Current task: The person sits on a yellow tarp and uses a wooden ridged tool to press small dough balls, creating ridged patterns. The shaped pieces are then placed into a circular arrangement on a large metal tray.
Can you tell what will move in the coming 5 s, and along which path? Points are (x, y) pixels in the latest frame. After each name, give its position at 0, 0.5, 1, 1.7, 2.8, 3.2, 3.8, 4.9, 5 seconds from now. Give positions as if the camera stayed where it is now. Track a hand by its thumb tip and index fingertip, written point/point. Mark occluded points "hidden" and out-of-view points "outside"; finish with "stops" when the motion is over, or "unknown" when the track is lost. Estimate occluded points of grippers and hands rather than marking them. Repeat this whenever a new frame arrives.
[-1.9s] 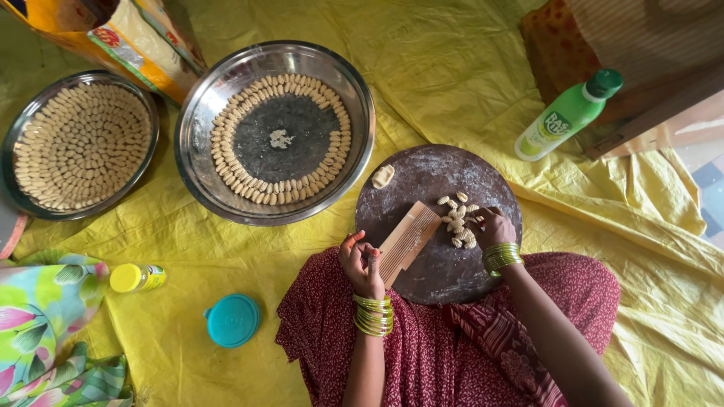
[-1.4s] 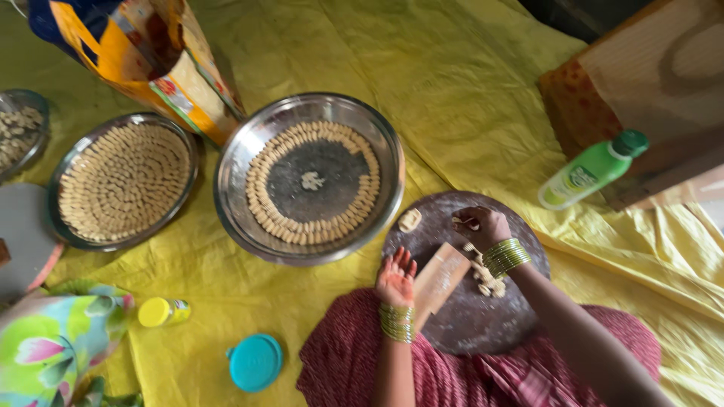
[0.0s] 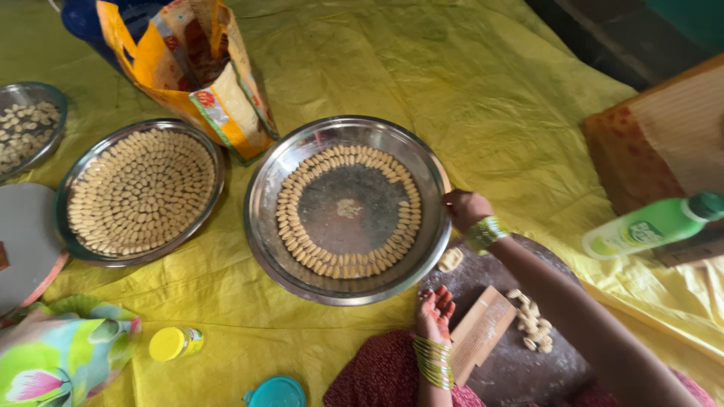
small ridged dough piece: hidden (498, 288) (505, 266) (412, 189) hidden hidden hidden hidden hidden
small ridged dough piece: hidden hidden hidden hidden (498, 263) (496, 262) (414, 182) hidden hidden
right hand: (447, 205)/(440, 201) (506, 282)/(509, 274) (507, 271)/(504, 267) (413, 192)/(408, 183) (483, 211)/(482, 211) (492, 259)/(494, 253) (418, 181)/(413, 175) (522, 258)/(519, 257) (523, 282)/(528, 275)

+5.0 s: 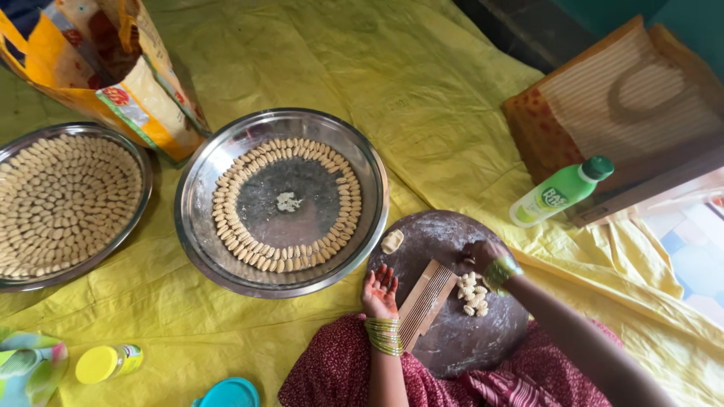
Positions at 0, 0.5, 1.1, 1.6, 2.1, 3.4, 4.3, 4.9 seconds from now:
small ridged dough piece: (468, 260) (424, 195) (346, 172) (346, 177) (348, 179) hidden hidden hidden
small ridged dough piece: hidden hidden hidden hidden hidden hidden (429, 213) (346, 168)
left hand: (369, 274)/(376, 270) (369, 275)/(374, 270) (381, 274)/(386, 271) (381, 273)/(386, 268) (382, 272)/(386, 269) (366, 272)/(373, 266) (369, 277)/(376, 271) (385, 270)/(386, 269)
right hand: (462, 259)/(466, 252) (424, 195)/(423, 188) (353, 173)/(348, 173) (353, 172)/(347, 173) (352, 174)/(348, 176) (458, 243)/(449, 242) (430, 211)/(430, 209) (349, 170)/(346, 163)

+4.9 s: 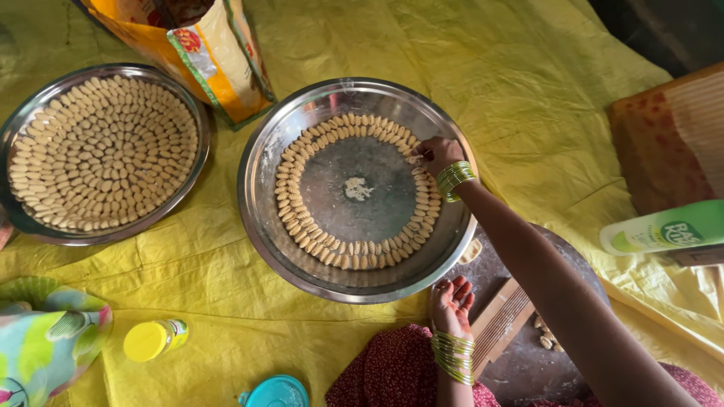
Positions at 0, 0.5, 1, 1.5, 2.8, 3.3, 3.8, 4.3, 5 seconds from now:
small ridged dough piece: (562, 303) (562, 303) (562, 303) (555, 293) (396, 228) (391, 232) (401, 243) stops
small ridged dough piece: (583, 332) (583, 332) (583, 332) (583, 332) (583, 332) (583, 332) (583, 332) (573, 319) (473, 265)
left hand: (449, 285)/(449, 283) (450, 283)/(450, 282) (426, 284)/(438, 276) (450, 333)/(450, 319) (434, 318)/(431, 281) (433, 317)/(433, 277) (433, 312)/(430, 281) (450, 322)/(442, 285) (438, 312)/(436, 280)
right hand: (419, 161)/(416, 152) (420, 159)/(422, 156) (555, 278)/(549, 274) (551, 297)/(552, 278) (397, 227)/(394, 217) (392, 227)/(391, 219) (530, 265)/(527, 260) (558, 314)/(560, 305) (457, 256)/(454, 243)

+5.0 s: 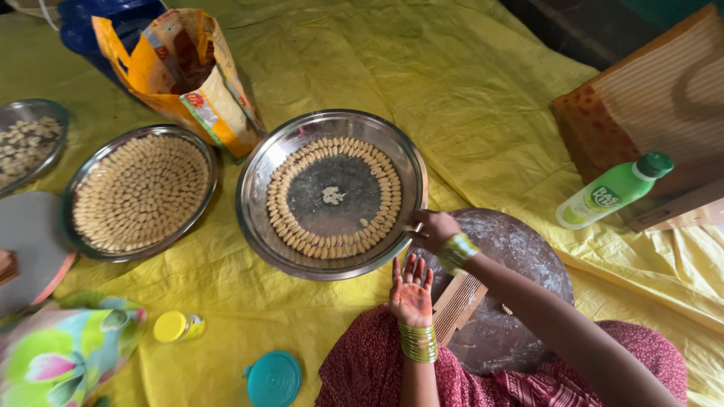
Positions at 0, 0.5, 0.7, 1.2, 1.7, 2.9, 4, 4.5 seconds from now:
wooden ridged comb: (457, 303) (457, 303) (457, 303) (457, 303) (457, 303) (449, 278) (441, 287) (441, 287)
small ridged dough piece: (412, 228) (369, 209) (366, 212) (364, 216) (364, 216) (364, 216) hidden hidden
small ridged dough piece: hidden hidden hidden hidden hidden (445, 233) (378, 209) (373, 213)
left hand: (398, 276)/(398, 254) (397, 277)/(399, 254) (397, 276)/(400, 255) (398, 275)/(401, 254) (398, 274)/(400, 259) (466, 297)/(431, 272) (380, 272)/(396, 255) (380, 271)/(397, 254)
right hand: (410, 231)/(408, 222) (372, 213)/(373, 202) (372, 214)/(370, 207) (377, 214)/(376, 207) (495, 262)/(496, 263) (444, 235)/(443, 227) (376, 205)/(378, 202) (373, 212)/(371, 209)

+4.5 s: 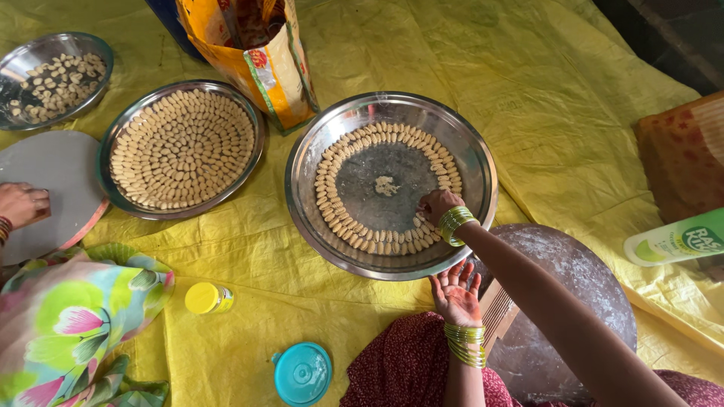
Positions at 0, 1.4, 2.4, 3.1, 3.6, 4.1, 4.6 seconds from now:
small ridged dough piece: hidden (552, 273) (434, 207) hidden hidden hidden hidden
small ridged dough piece: hidden hidden hidden hidden (553, 289) (461, 213) (437, 198)
left hand: (428, 278)/(448, 261) (441, 280)/(443, 263) (435, 279)/(444, 258) (430, 276)/(437, 264) (442, 283)/(450, 267) stops
right hand: (423, 211)/(421, 207) (547, 277)/(547, 268) (433, 205)/(434, 201) (579, 268)/(579, 264) (543, 288)/(549, 282) (463, 217)/(458, 209) (433, 201)/(439, 197)

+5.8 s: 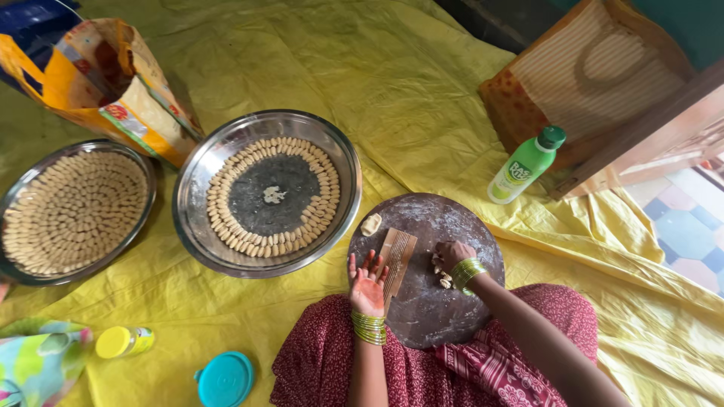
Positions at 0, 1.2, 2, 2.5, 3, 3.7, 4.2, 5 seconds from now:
small ridged dough piece: (437, 258) (321, 223) hidden hidden hidden hidden hidden hidden
small ridged dough piece: hidden hidden hidden (448, 265) (443, 252) (322, 218) (322, 221) (312, 218)
left hand: (358, 271)/(352, 252) (350, 269)/(353, 262) (352, 268)/(354, 261) (351, 268)/(352, 260) (360, 267)/(359, 260) (376, 262)/(377, 257) stops
right hand: (434, 258)/(438, 251) (319, 222)/(321, 218) (369, 217)/(368, 213) (451, 265)/(451, 252) (438, 257)/(442, 248) (326, 219)/(316, 217) (325, 223)/(319, 220) (307, 220)/(307, 215)

